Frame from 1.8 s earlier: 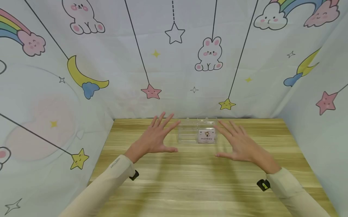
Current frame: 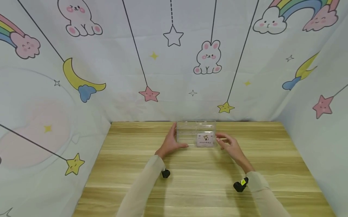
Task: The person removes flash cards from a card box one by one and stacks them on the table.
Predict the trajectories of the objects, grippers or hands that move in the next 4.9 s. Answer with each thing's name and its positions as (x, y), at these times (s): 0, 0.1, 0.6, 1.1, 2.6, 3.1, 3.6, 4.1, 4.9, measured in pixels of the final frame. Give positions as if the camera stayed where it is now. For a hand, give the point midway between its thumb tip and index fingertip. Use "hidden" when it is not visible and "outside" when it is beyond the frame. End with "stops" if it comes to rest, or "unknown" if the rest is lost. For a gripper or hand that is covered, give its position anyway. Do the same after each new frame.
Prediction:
pink monkey flash card: (205, 140) (205, 140) (205, 140) (205, 140) (206, 139) (206, 140) (206, 140) (206, 137) (214, 142)

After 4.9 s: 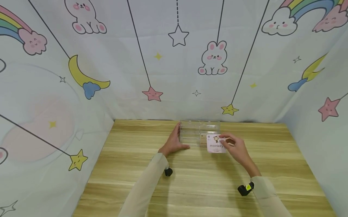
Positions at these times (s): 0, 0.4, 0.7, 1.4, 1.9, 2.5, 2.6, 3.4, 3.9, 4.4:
pink monkey flash card: (216, 143) (216, 156) (216, 162) stops
right hand: (216, 139) (215, 151) (215, 157) (213, 160) (214, 159) (213, 146) (213, 144) (212, 139) stops

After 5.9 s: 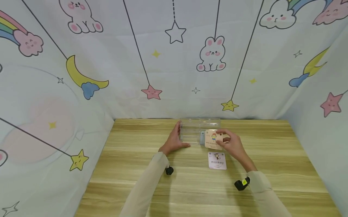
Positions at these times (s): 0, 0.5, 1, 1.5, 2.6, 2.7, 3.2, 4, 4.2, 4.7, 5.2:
peach flash card with child picture: (214, 139) (217, 150) (219, 159) stops
right hand: (213, 137) (215, 146) (216, 153) (215, 153) (214, 156) (214, 156) (214, 146) (212, 137) stops

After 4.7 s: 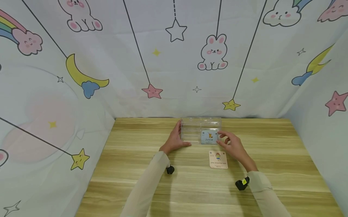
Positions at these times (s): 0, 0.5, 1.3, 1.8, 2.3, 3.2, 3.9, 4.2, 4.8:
blue juice flash card: (209, 137) (210, 139) (210, 135) (214, 136) (217, 141) (219, 157) stops
right hand: (213, 136) (212, 137) (209, 134) (213, 132) (216, 137) (217, 151) (217, 152) stops

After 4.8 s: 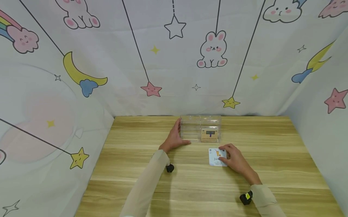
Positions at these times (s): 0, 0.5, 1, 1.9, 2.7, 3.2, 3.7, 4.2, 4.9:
right hand: (215, 152) (215, 153) (215, 144) (213, 134) (213, 134) (213, 135) (212, 136) (209, 135) (212, 131)

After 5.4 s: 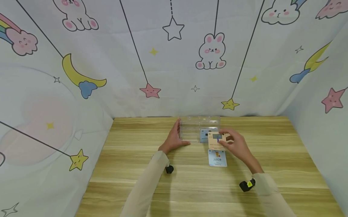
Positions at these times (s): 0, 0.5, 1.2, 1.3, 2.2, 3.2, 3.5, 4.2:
peach flash card with blackboard picture: (217, 141) (217, 152) (218, 156) stops
right hand: (215, 137) (216, 146) (216, 151) (215, 151) (215, 153) (215, 144) (213, 137) (212, 135)

